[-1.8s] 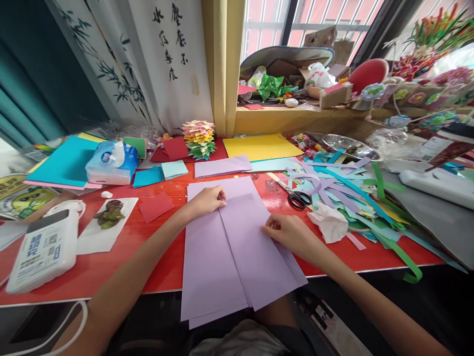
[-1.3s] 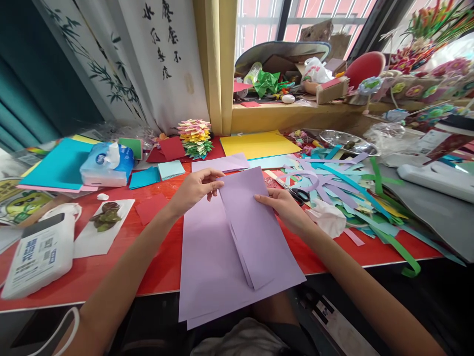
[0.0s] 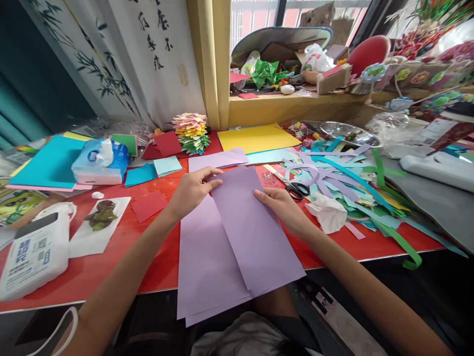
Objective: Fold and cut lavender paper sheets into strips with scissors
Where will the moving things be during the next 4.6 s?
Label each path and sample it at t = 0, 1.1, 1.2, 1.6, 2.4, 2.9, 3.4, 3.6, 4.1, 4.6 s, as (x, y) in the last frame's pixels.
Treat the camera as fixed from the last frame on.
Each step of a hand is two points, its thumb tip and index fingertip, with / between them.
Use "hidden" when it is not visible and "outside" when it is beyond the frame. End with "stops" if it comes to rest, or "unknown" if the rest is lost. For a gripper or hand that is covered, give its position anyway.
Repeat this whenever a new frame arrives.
stack of narrow lavender paper sheets: (256, 227) (252, 226) (250, 222) (250, 219) (249, 219) (248, 220) (250, 220) (249, 219) (250, 220) (249, 213)
left hand: (224, 181)/(225, 177) (219, 172)/(228, 174) (221, 175)/(227, 171) (223, 181)/(225, 167) (222, 178)/(223, 168) (222, 178)/(223, 167) (222, 179)/(224, 166) (221, 179)/(224, 168) (223, 180)/(225, 171) (234, 191)/(236, 181)
right hand: (255, 192)/(252, 205) (251, 200)/(247, 197) (255, 195)/(250, 194) (256, 195)/(250, 190) (255, 197)/(251, 189) (256, 195)/(252, 191) (259, 193)/(252, 188) (258, 194)/(251, 186) (260, 192)/(253, 192) (262, 189)/(257, 190)

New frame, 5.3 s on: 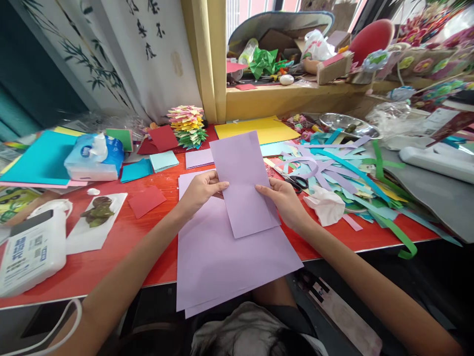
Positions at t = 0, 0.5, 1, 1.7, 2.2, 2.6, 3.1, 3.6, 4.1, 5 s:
stack of narrow lavender paper sheets: (244, 185) (246, 179) (231, 170) (202, 136) (197, 128) (204, 132) (204, 131) (205, 132) (212, 138) (219, 144)
black-handled scissors: (293, 180) (293, 180) (287, 178) (280, 194) (272, 203) (269, 202) (269, 199) stops
left hand: (232, 182)/(233, 177) (239, 191)/(240, 189) (227, 182)/(227, 182) (203, 158)/(205, 155) (200, 155)/(201, 150) (207, 158)/(209, 153) (207, 158)/(208, 153) (209, 160)/(211, 156) (213, 163)/(215, 161) (218, 169)/(219, 166)
right hand: (257, 185)/(253, 183) (260, 180)/(253, 180) (293, 185)/(293, 185) (278, 202)/(271, 190) (270, 209)/(259, 203) (269, 204)/(257, 199) (267, 206)/(260, 205) (265, 208)/(261, 209) (264, 206)/(260, 211) (263, 207)/(269, 215)

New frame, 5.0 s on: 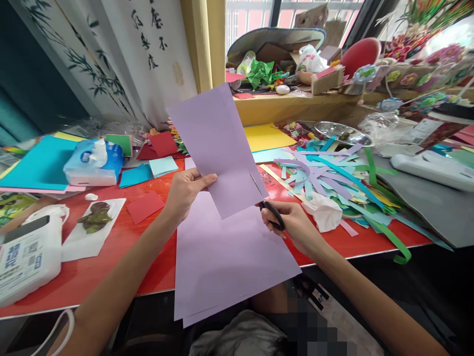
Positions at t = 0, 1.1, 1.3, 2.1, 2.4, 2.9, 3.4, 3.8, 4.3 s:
stack of narrow lavender paper sheets: (218, 151) (223, 159) (225, 162) (228, 166) (229, 167) (232, 171) stops
black-handled scissors: (265, 205) (265, 202) (265, 201) (264, 198) (264, 197) (264, 193) (263, 190) (263, 187) (263, 186)
left hand: (218, 175)/(219, 172) (222, 179)/(222, 180) (223, 181)/(223, 181) (226, 183)/(226, 182) (227, 184)/(227, 182) (229, 186)/(230, 185) (230, 187)/(231, 185) stops
right hand: (261, 212)/(268, 221) (260, 208)/(265, 219) (260, 207)/(264, 218) (259, 203)/(264, 214) (259, 201)/(266, 213) (260, 197)/(269, 212) (258, 195)/(264, 209) (258, 192)/(264, 208) (256, 194)/(260, 204)

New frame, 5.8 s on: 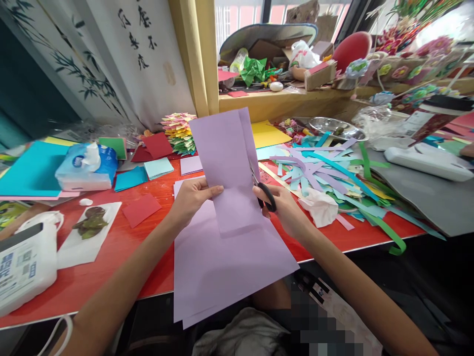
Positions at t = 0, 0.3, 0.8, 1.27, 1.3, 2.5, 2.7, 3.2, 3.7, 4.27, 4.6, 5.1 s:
stack of narrow lavender paper sheets: (227, 171) (225, 176) (235, 199) (238, 193) (238, 193) (226, 189) (223, 187) (223, 185) (227, 188) (227, 187) (227, 187) (229, 191)
black-handled scissors: (260, 185) (307, 169) (272, 157) (275, 156) (276, 156) (267, 201) (260, 203) (254, 197) (253, 190) stops
thin lavender paper strip: hidden hidden (259, 188) (263, 190) (264, 190) (246, 184) hidden hidden hidden hidden hidden hidden
left hand: (224, 186)/(226, 185) (220, 183)/(219, 185) (226, 194)/(229, 192) (230, 197)/(231, 196) (230, 197)/(231, 196) (219, 180)/(219, 181) (218, 179)/(218, 179) (219, 179)/(219, 179) (222, 182)/(223, 183) (223, 183)/(224, 183) (224, 183)/(225, 184) (225, 185)/(225, 189)
right hand: (253, 189)/(260, 205) (291, 171)/(288, 163) (254, 157)/(263, 151) (260, 164)/(263, 154) (260, 164)/(264, 152) (257, 203)/(252, 206) (249, 209)/(248, 212) (245, 201)/(252, 211) (242, 192)/(252, 204) (241, 192)/(257, 205) stops

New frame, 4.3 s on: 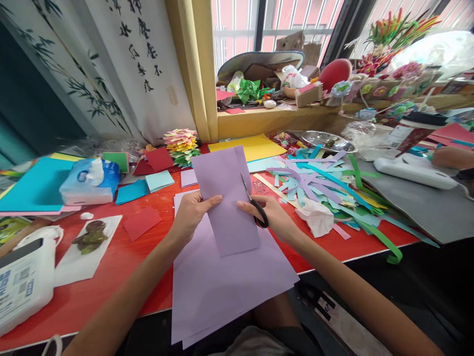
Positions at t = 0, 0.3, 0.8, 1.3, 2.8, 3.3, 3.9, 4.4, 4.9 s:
stack of narrow lavender paper sheets: (226, 200) (226, 200) (229, 203) (229, 205) (239, 218) (237, 220) (166, 174) (176, 175) (181, 179)
black-handled scissors: (252, 202) (251, 202) (251, 200) (252, 198) (256, 190) (256, 191) (214, 228) stops
thin lavender paper strip: hidden hidden hidden hidden (262, 220) (264, 233) (264, 233) (253, 217) (244, 219)
left hand: (222, 196)/(223, 196) (223, 196)/(224, 197) (224, 198)/(224, 201) (226, 200)/(226, 203) (234, 207)/(234, 209) (233, 207)/(233, 209) (165, 168)/(164, 166) (173, 171)/(171, 168) (181, 176)/(181, 173)
right hand: (239, 205)/(255, 216) (240, 205)/(253, 216) (241, 204)/(257, 216) (241, 202)/(258, 213) (245, 188)/(250, 204) (247, 187)/(250, 201) (224, 230)/(215, 225) (220, 207)/(229, 197) (221, 203)/(225, 204)

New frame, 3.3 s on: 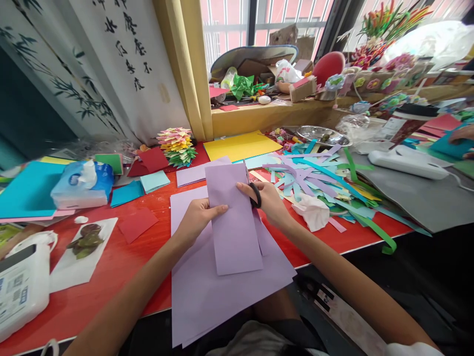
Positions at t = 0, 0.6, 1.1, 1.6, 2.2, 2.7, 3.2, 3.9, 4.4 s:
stack of narrow lavender paper sheets: (233, 218) (160, 174) (170, 175) (175, 179) (214, 207) (245, 187) (241, 210) (241, 237) (243, 241)
black-handled scissors: (252, 188) (212, 226) (212, 227) (212, 227) (212, 227) (218, 227) (164, 235) (148, 251) (148, 251)
thin lavender paper strip: (260, 229) (260, 229) (250, 214) (241, 216) (324, 179) (328, 176) stops
left hand: (229, 205)/(229, 207) (158, 168)/(157, 166) (166, 171)/(164, 168) (174, 176)/(175, 172) (210, 197)/(212, 198) (228, 241)/(229, 215) (174, 243)/(174, 227) (166, 154)/(165, 156) unknown
right hand: (242, 184)/(245, 198) (221, 228)/(211, 223) (216, 206)/(225, 196) (218, 202)/(221, 203) (279, 149)/(284, 148) (249, 167)/(251, 176) (234, 187)/(239, 195) (226, 199)/(236, 211) (228, 205)/(243, 209)

